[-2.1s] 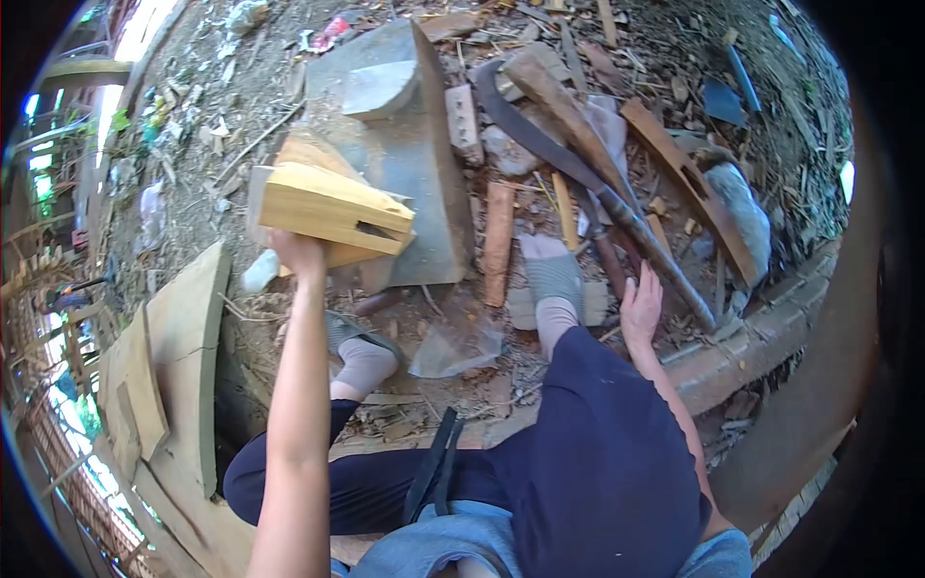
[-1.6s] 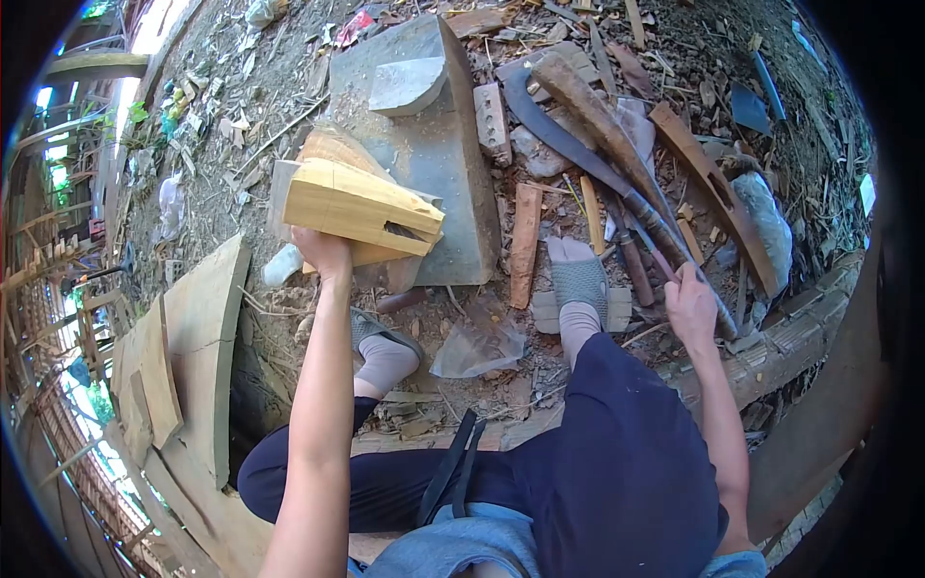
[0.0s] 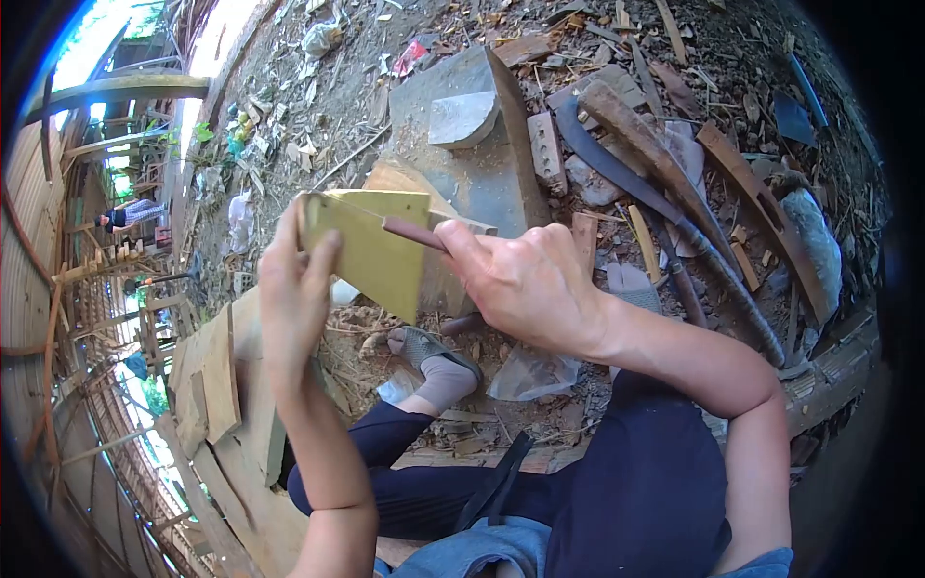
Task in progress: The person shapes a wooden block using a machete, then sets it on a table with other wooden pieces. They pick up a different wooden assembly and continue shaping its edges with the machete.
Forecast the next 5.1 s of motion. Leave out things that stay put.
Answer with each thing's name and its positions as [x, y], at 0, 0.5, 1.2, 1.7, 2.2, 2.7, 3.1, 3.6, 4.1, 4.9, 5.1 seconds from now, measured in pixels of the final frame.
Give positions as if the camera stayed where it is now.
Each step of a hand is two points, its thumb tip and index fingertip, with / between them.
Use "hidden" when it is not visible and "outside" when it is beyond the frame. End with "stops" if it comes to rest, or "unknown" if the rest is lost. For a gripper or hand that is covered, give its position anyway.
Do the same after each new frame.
yellow slotted wooden assembly: [370, 246] [385, 261] [493, 137] [483, 113] [504, 150] [514, 153] [504, 150] [502, 148] [501, 150] [502, 152] [509, 150]
small blade tool with reddish handle: [387, 224] [420, 237] [588, 126] [583, 140] [578, 155] [545, 156] [521, 153] [515, 141] [526, 123] [521, 143] [524, 140]
left hand: [335, 232]/[317, 197] [347, 237]/[341, 211] [492, 185]/[502, 135] [472, 110]/[472, 69] [492, 143]/[492, 101] [516, 154]/[491, 103] [504, 149]/[485, 120] [503, 144]/[484, 118] [498, 136]/[481, 108] [504, 142]/[493, 118] [505, 133]/[493, 110]
right hand: [469, 259]/[463, 238] [469, 270]/[463, 251] [594, 170]/[595, 161] [597, 179]/[600, 177] [597, 189]/[598, 180] [586, 193]/[594, 184] [563, 187]/[573, 186] [571, 180]/[571, 170] [556, 135]/[560, 129] [564, 181]/[568, 177] [571, 165]/[572, 159]

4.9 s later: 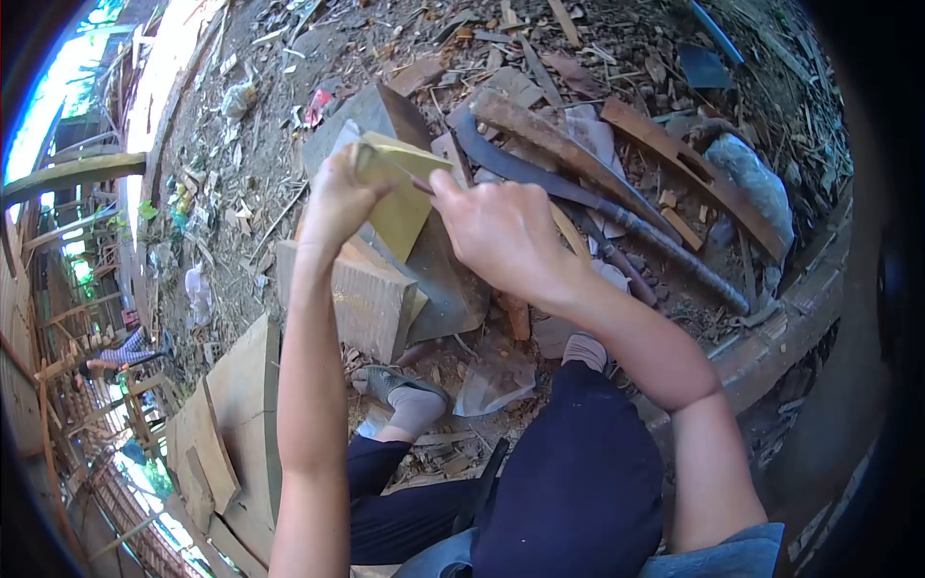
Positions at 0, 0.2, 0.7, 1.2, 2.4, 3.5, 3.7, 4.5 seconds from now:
yellow slotted wooden assembly: [396, 191] [401, 187] [405, 188] [405, 187] [389, 180] [426, 189] [390, 205] [379, 218]
small blade tool with reddish handle: [410, 178] [414, 173] [435, 170] [437, 193] [387, 169] [466, 155] [427, 170] [361, 191]
left hand: [394, 182]/[382, 159] [393, 173]/[379, 153] [396, 205]/[390, 149] [404, 204]/[369, 154] [378, 185]/[381, 178] [418, 172]/[397, 162] [380, 191]/[367, 181] [378, 205]/[361, 198]
right hand: [449, 208]/[455, 202] [453, 190]/[455, 183] [464, 191]/[472, 181] [457, 220]/[465, 205] [426, 204]/[426, 192] [489, 183]/[489, 175] [444, 188]/[452, 179] [409, 205]/[404, 194]

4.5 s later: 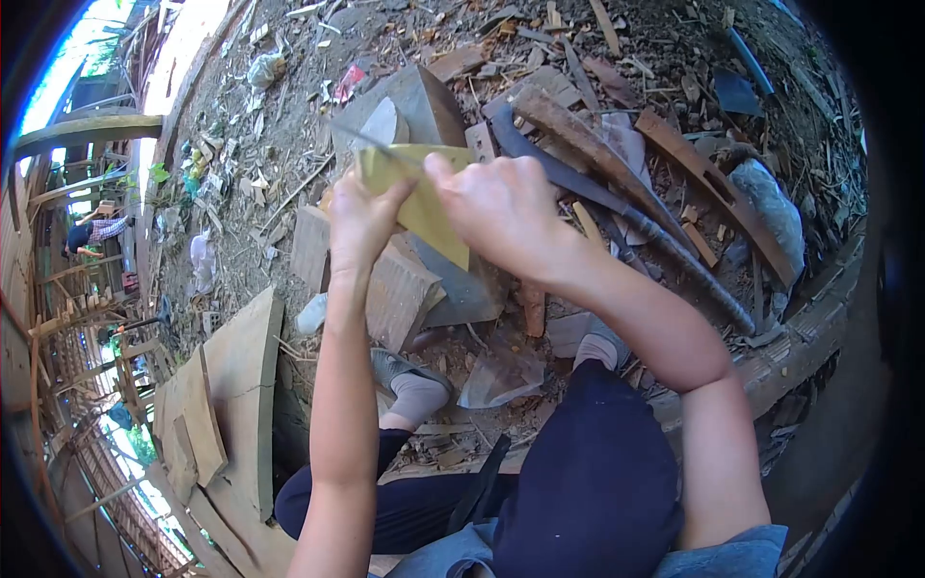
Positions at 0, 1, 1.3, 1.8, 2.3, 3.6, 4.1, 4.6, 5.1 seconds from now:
yellow slotted wooden assembly: [416, 195] [427, 153] [438, 162] [435, 162] [443, 164] stops
small blade tool with reddish handle: [406, 163] [499, 129] [511, 147] [467, 165] [471, 144] [462, 164] [459, 145] [471, 145] [472, 143]
left hand: [417, 182]/[399, 173] [413, 153]/[396, 105] [427, 180]/[407, 120] [438, 170]/[402, 124] [447, 159]/[412, 133] [447, 169]/[408, 133] [446, 165]/[405, 130] [450, 166]/[409, 126] [454, 165]/[414, 136]
right hand: [454, 184]/[450, 172] [512, 159]/[521, 152] [527, 177]/[533, 169] [494, 195]/[491, 177] [492, 170]/[494, 159] [494, 211]/[494, 198] [487, 167]/[484, 150] [494, 168]/[495, 161] [500, 171]/[497, 162]

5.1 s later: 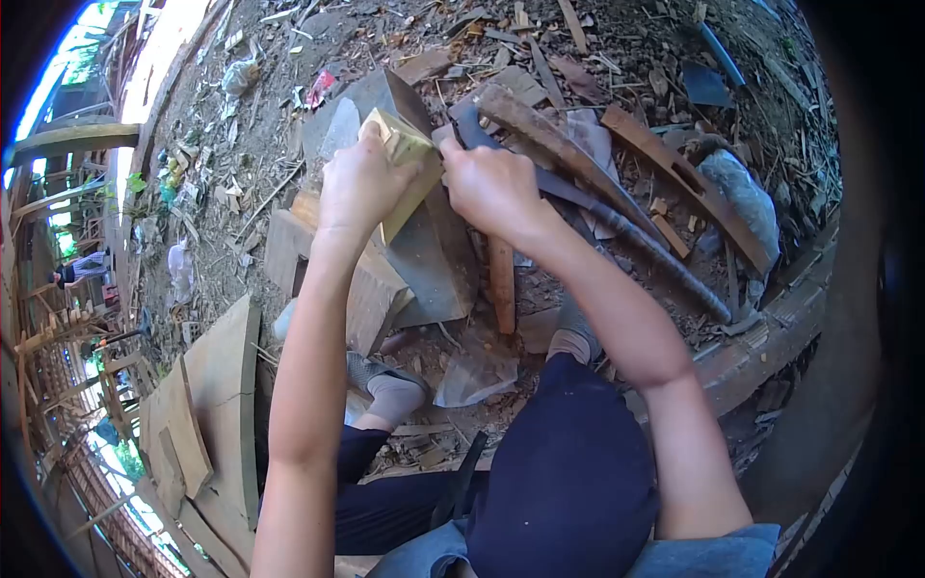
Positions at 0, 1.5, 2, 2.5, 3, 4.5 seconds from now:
yellow slotted wooden assembly: [405, 168] [400, 167] [394, 171] [404, 173] [402, 171] [428, 146]
small blade tool with reddish handle: [432, 144] [426, 145] [424, 143] [441, 162] [432, 140] [602, 162]
left hand: [416, 166]/[378, 140] [412, 162]/[372, 137] [404, 153]/[372, 143] [416, 155]/[379, 137] [408, 154]/[369, 134] [445, 191]/[410, 129]
right hand: [460, 170]/[457, 162] [453, 174]/[452, 163] [450, 179]/[453, 171] [471, 196]/[477, 189] [459, 176]/[458, 168] [602, 191]/[623, 177]

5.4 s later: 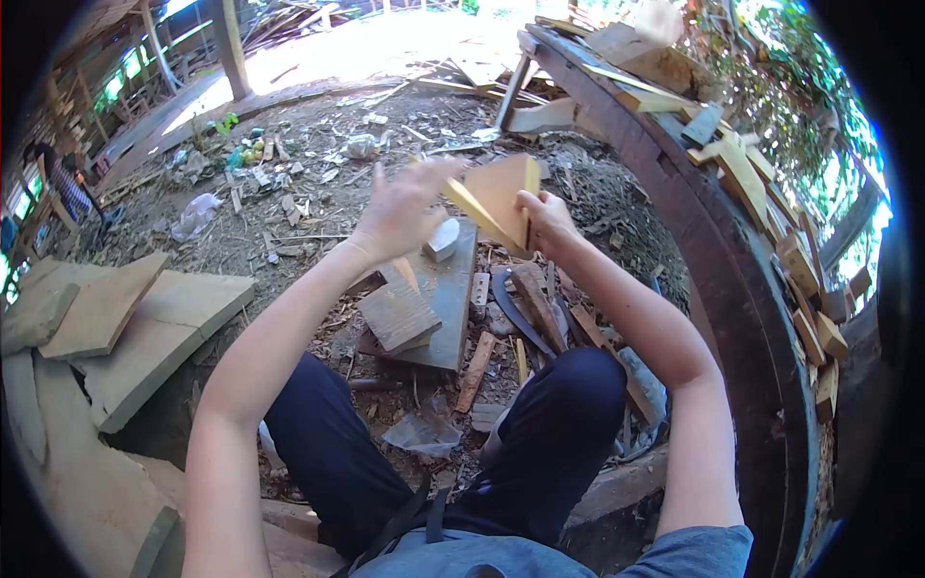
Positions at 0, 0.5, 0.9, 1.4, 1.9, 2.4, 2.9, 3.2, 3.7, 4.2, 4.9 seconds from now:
yellow slotted wooden assembly: [494, 199] [444, 166] [456, 155] [477, 152] [627, 58] [658, 88] stops
left hand: [447, 222]/[454, 162] [389, 170]/[405, 172] [369, 163]/[399, 174] [418, 186]/[424, 194] [388, 224]/[393, 216] [390, 248]/[396, 238] [370, 283]/[379, 270] [342, 298]/[342, 286] [397, 254]/[401, 248] [720, 205]/[735, 186] [715, 210]/[728, 193]
right hand: [515, 197]/[515, 200] [478, 169]/[486, 136] [479, 136]/[495, 121] [491, 136]/[512, 108] [644, 53]/[667, 42] [680, 96]/[682, 66] [824, 193]/[821, 181] [871, 284]/[867, 279] [866, 275]/[864, 272] [846, 280]/[849, 288] [841, 292]/[848, 304]

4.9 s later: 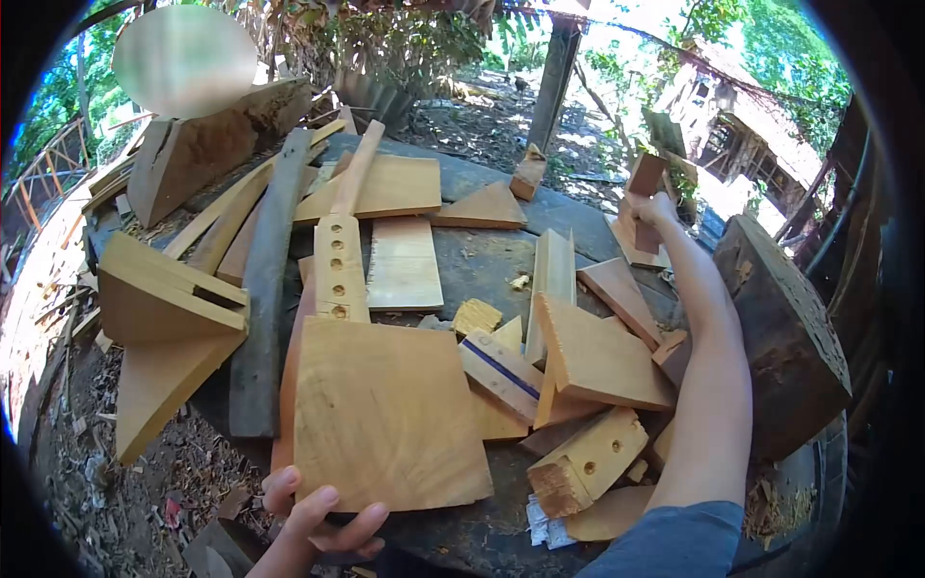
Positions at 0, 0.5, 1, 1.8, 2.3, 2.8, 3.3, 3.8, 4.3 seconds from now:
tan stepped wooden assembly: [639, 210] [156, 179] hidden hidden outside outside stops
dark hooked machete: [380, 554] [380, 554] [380, 554] [380, 554] [380, 554] [362, 554] [360, 552] outside outside
left hand: [380, 531]/[379, 532] outside/[141, 538] unknown
right hand: [629, 214]/[645, 214] [139, 236]/[169, 69] unknown

